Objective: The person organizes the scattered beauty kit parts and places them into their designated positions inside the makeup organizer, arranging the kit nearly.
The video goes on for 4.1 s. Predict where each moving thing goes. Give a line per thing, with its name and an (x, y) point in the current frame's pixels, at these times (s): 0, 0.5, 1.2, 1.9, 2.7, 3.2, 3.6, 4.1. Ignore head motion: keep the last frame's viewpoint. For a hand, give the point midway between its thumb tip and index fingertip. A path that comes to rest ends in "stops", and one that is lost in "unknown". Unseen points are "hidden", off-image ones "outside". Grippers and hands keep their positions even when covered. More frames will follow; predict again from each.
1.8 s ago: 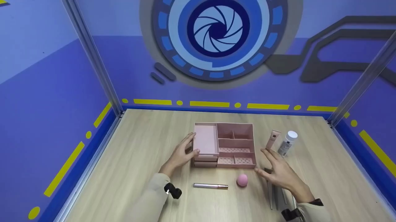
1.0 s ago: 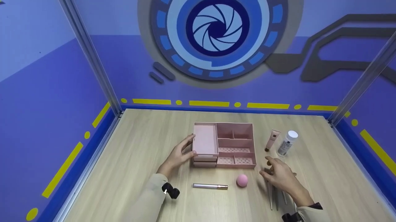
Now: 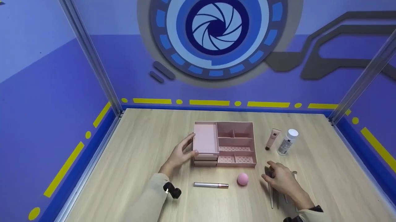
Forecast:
pale pink angled makeup brush: (270, 187) (270, 187) (270, 187) (271, 187) (272, 179) (268, 169) (263, 162) (253, 152)
right hand: (266, 170) (266, 169) (267, 171) (270, 177) (270, 168) (265, 156) (260, 149) (253, 142)

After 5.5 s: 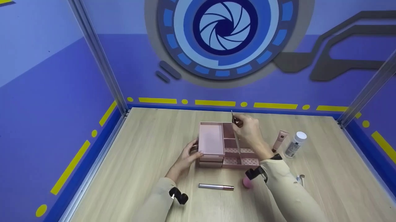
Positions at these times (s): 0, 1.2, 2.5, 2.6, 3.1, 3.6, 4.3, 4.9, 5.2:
pale pink angled makeup brush: (236, 134) (215, 129) (202, 131) (202, 130) (202, 134) (205, 138) stops
right hand: (235, 122) (215, 116) (204, 121) (204, 121) (205, 124) (207, 123) (214, 124) (227, 127) (233, 128)

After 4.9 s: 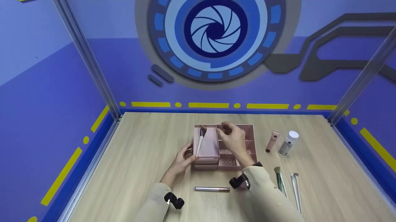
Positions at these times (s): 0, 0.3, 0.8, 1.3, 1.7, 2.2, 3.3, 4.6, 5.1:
right hand: (221, 128) (228, 130) (235, 134) (248, 142) (256, 147) (262, 155) (276, 166) (278, 177) (277, 177)

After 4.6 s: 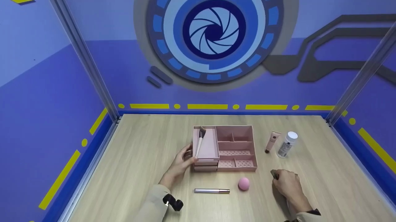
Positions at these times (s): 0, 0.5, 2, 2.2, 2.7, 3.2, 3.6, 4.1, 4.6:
green makeup brush: (282, 190) (281, 190) (271, 173) (268, 171) (265, 165) (256, 157) (249, 150) (244, 147) (239, 143)
right hand: (277, 178) (277, 178) (264, 159) (263, 158) (259, 151) (251, 142) (246, 138) (240, 134) (235, 131)

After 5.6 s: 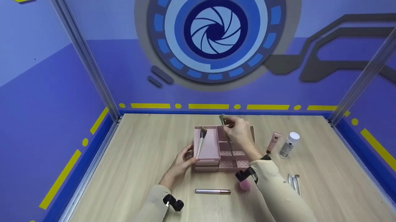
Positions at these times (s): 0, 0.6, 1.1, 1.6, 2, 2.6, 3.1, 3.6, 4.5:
green makeup brush: (228, 137) (222, 135) (216, 133) (212, 133) (210, 134) (206, 134) (201, 134) (200, 136) (199, 140)
right hand: (225, 124) (220, 123) (213, 121) (211, 122) (209, 121) (206, 121) (202, 121) (202, 124) (207, 124)

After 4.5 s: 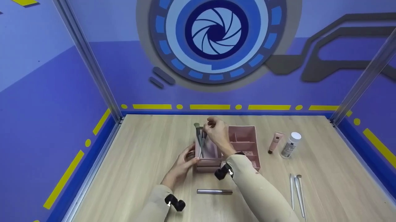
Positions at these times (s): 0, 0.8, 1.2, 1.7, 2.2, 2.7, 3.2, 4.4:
right hand: (208, 124) (217, 126) (224, 127) (233, 129) (242, 132) (252, 137) (263, 142) (299, 163)

